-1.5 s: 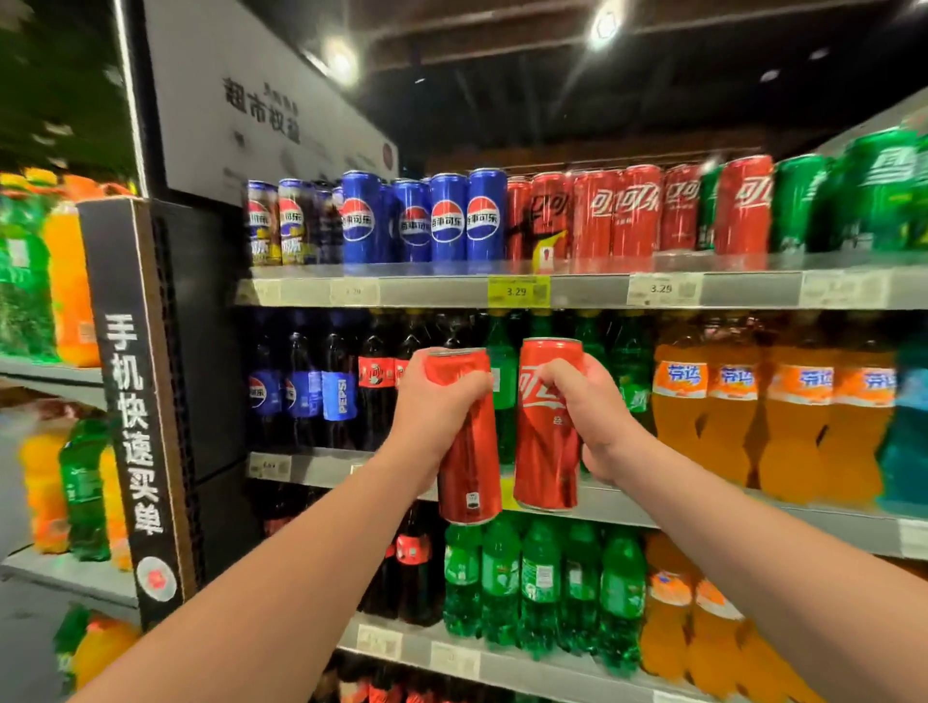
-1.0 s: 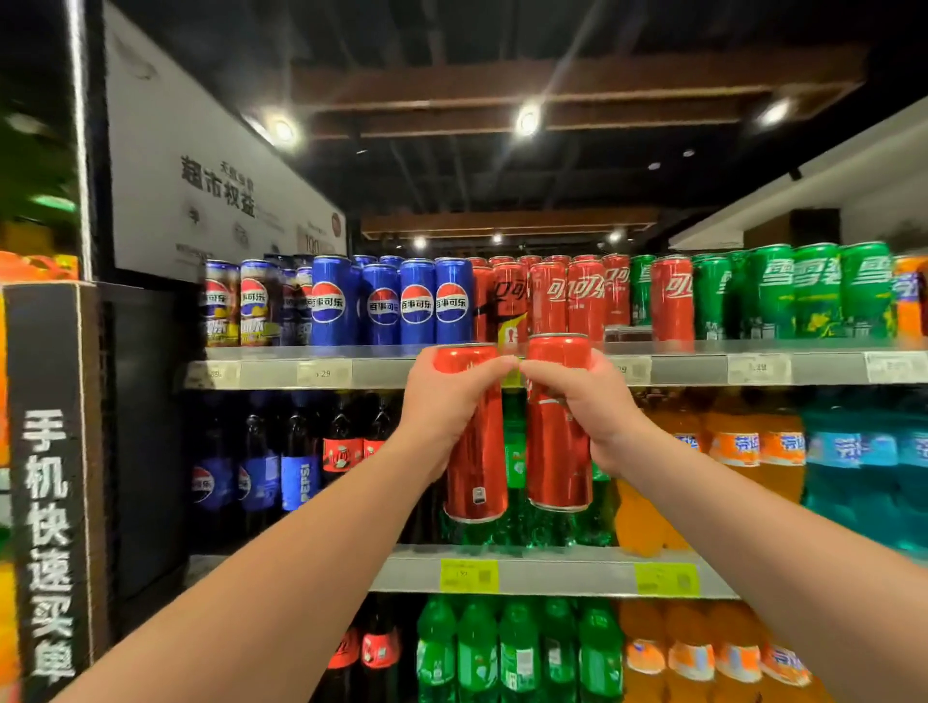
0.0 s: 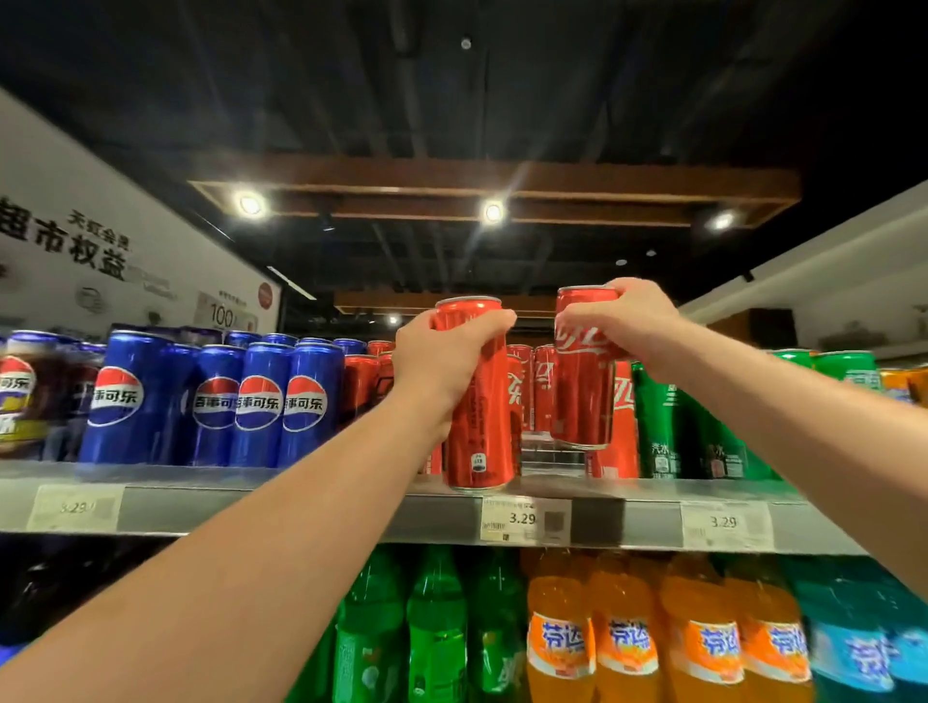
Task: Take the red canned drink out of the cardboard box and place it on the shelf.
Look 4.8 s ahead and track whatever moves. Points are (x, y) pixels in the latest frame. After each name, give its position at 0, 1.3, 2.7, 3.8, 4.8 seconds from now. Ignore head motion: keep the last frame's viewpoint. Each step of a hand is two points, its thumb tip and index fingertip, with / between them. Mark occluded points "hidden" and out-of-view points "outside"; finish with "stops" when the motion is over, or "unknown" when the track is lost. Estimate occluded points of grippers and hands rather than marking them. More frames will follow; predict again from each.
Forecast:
red cola can with black graphic: (474, 391) (464, 393) (600, 376) (627, 412) (618, 432)
red Coca-Cola can: (584, 368) (559, 415) (556, 408) stops
left hand: (517, 310)/(483, 319) (491, 319)/(466, 327) (625, 341)/(600, 332) (628, 398)/(618, 394) (511, 596)/(503, 560)
right hand: (551, 319)/(578, 307) (525, 382)/(561, 371) (588, 412)/(581, 398) (601, 439)/(640, 414) (583, 636)/(618, 643)

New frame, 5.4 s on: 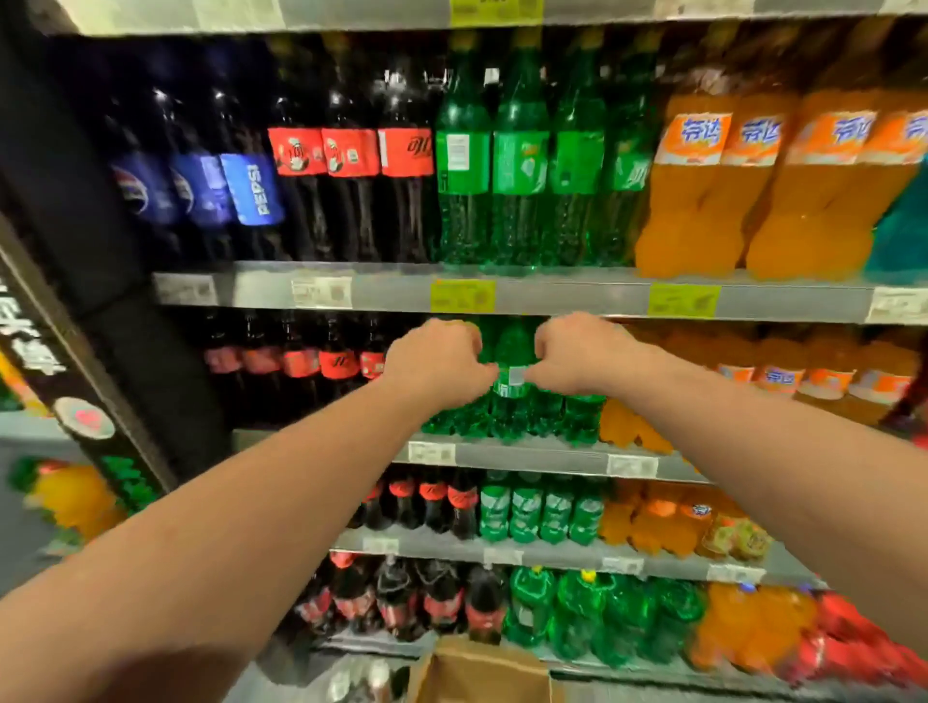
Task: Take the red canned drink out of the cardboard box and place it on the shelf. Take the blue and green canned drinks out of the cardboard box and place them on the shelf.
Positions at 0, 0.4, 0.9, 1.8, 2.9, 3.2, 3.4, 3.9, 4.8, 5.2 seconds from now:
blue Pepsi can: hidden outside outside hidden outside outside outside (457, 675) (521, 517) (582, 365)
green Sprite can: hidden outside outside outside outside outside outside (497, 663) (574, 472) (643, 326)
left hand: (493, 365)/(479, 352) (474, 494)/(458, 489) (434, 593)/(424, 593) outside outside outside outside/(448, 685) (457, 686)/(447, 652) (516, 479)/(469, 443) (545, 299)/(492, 251)
right hand: (523, 367)/(542, 365) (491, 493)/(506, 488) (475, 590)/(486, 585) outside outside outside outside (504, 680)/(499, 639) (558, 453)/(571, 421) (600, 260)/(612, 247)

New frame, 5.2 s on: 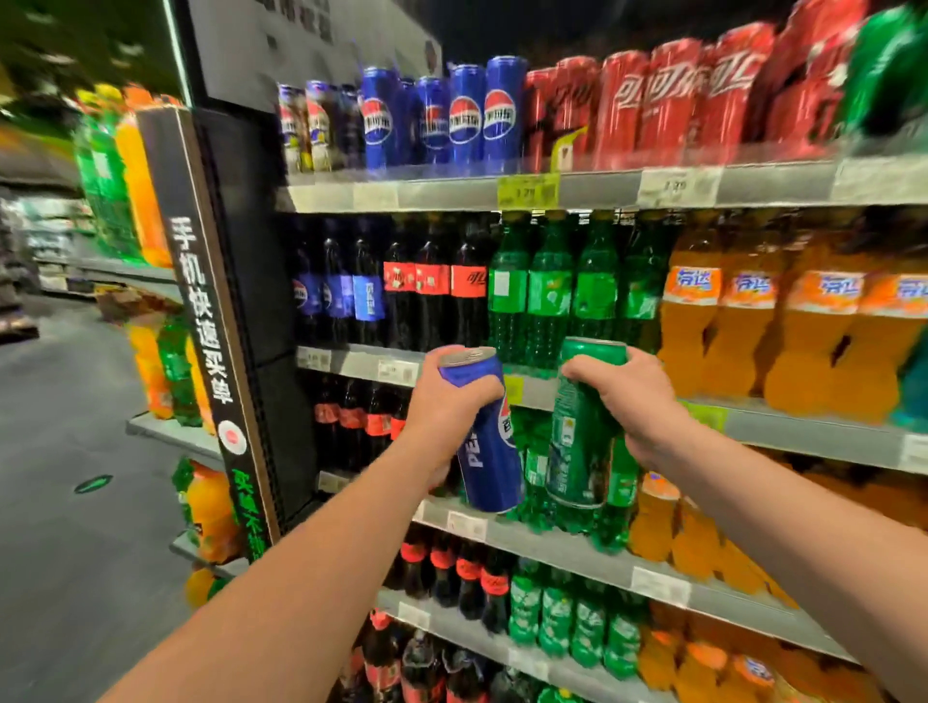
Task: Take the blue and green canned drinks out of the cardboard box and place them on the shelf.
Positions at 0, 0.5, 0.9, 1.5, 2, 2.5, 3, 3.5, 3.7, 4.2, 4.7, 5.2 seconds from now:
blue Pepsi can: (483, 431) (489, 315) (479, 241) (436, 158) (393, 99) (412, 87) (425, 123) stops
green Sprite can: (584, 423) (592, 301) (564, 238) (499, 172) (450, 131) (457, 142) (447, 144) (436, 153) (429, 153) (434, 159) (450, 132) (467, 124)
left hand: (501, 392)/(479, 357) (507, 245)/(485, 238) (503, 162)/(484, 159) (462, 81)/(443, 77) (412, 7)/(373, 8) (429, 13)/(416, 5) (442, 56)/(431, 57) (442, 62)/(432, 63) (441, 61)/(429, 59) (436, 66)/(432, 45) (444, 145)/(445, 110) (489, 142)/(490, 111)
right hand: (559, 372)/(571, 364) (562, 245)/(579, 239) (528, 173)/(549, 168) (472, 126)/(476, 117) (419, 86)/(429, 83) (443, 101)/(450, 99) (434, 102)/(441, 99) (419, 106)/(431, 105) (417, 111)/(423, 111) (419, 114)/(431, 116) (420, 80)/(452, 85) (488, 84)/(479, 86)

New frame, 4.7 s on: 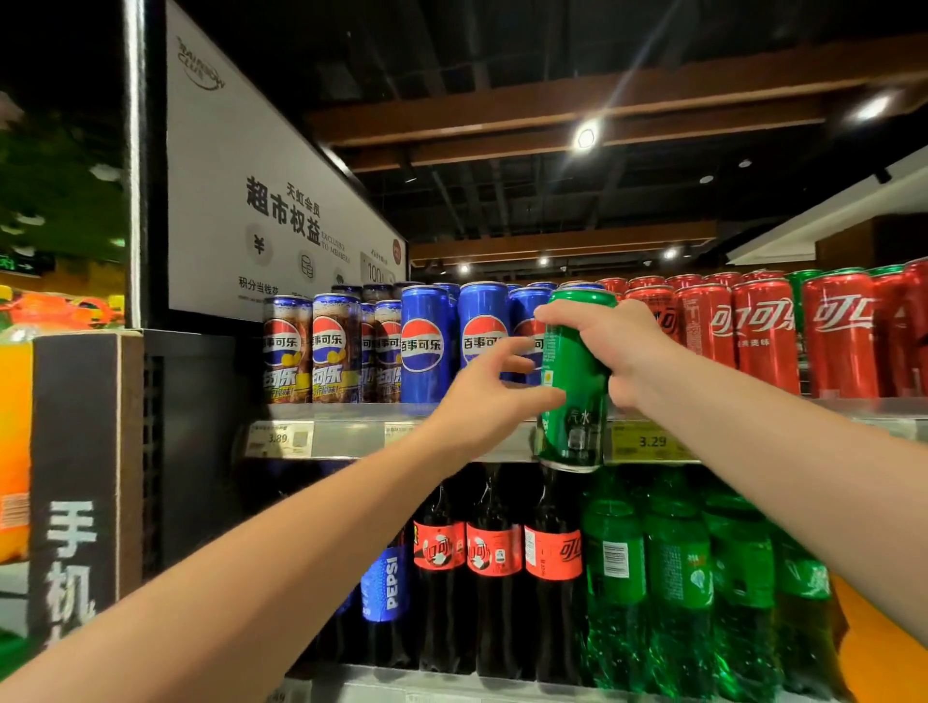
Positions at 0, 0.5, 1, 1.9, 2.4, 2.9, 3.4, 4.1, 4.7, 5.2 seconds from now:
red cola can with black graphic: (918, 326) (918, 326) (918, 326) (918, 326) (918, 326) outside (919, 330) (924, 327) outside outside
green Sprite can: (577, 380) (622, 377) (881, 364) outside outside outside outside outside outside outside
left hand: (569, 396)/(547, 344) (649, 399)/(631, 355) (899, 411)/(872, 329) outside outside/(920, 307) outside/(892, 326) outside/(889, 344) outside/(888, 337) outside/(889, 341) outside/(919, 363)
right hand: (526, 313)/(550, 315) (652, 332)/(614, 326) (871, 442)/(845, 405) outside outside outside outside outside outside outside

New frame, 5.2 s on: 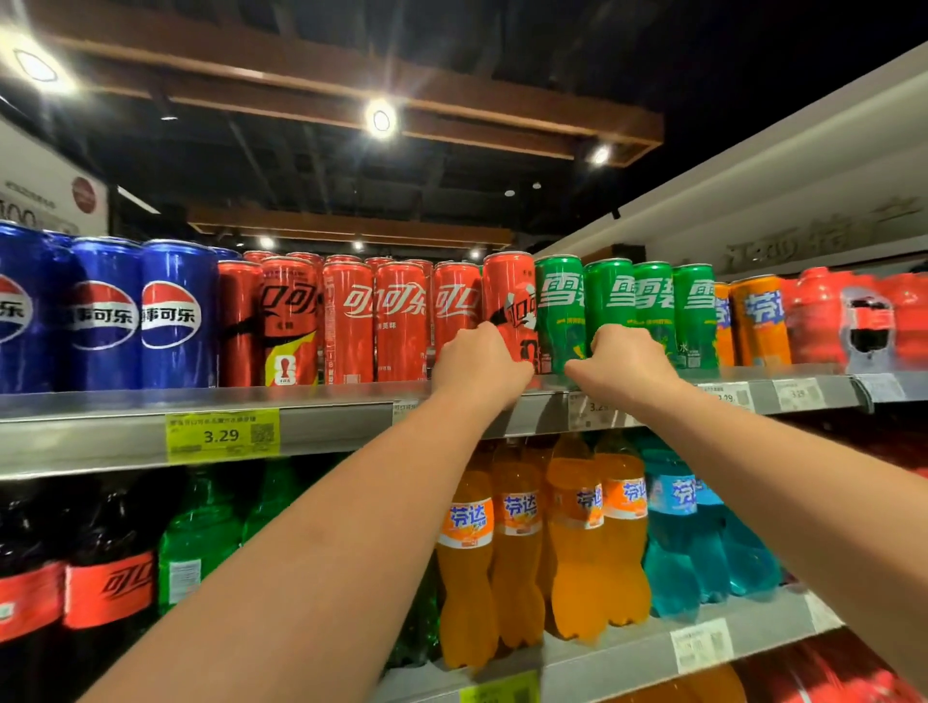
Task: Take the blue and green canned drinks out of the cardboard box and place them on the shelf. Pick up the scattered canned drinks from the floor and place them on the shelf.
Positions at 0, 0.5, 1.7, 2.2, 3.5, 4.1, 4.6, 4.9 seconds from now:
left hand: (528, 357)/(501, 347) (491, 406)/(466, 379) outside outside unknown
right hand: (570, 359)/(591, 367) (571, 403)/(584, 393) outside outside unknown

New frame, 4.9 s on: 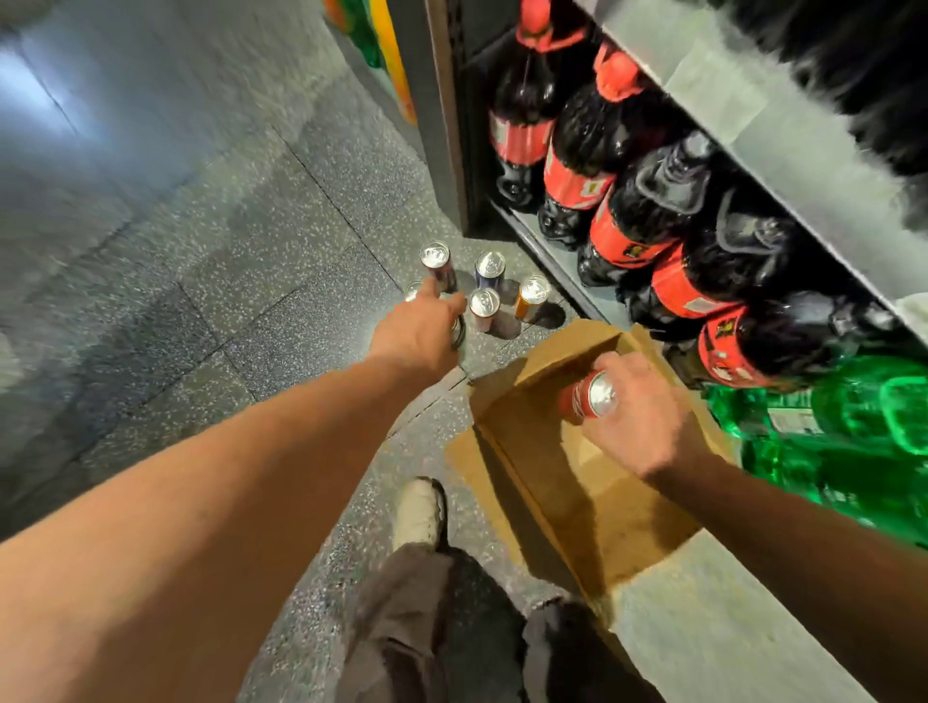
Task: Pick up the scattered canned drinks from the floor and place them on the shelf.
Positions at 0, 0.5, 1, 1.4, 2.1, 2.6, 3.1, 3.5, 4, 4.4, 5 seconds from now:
green Sprite can with lemon graphic: (454, 332) (502, 159) hidden hidden hidden hidden hidden hidden hidden hidden hidden
red Coca-Cola can: (587, 397) (814, 199) hidden hidden hidden hidden hidden hidden hidden hidden hidden
left hand: (456, 346)/(459, 310) (493, 192)/(491, 68) unknown
right hand: (596, 415)/(597, 368) (715, 274)/(855, 126) unknown

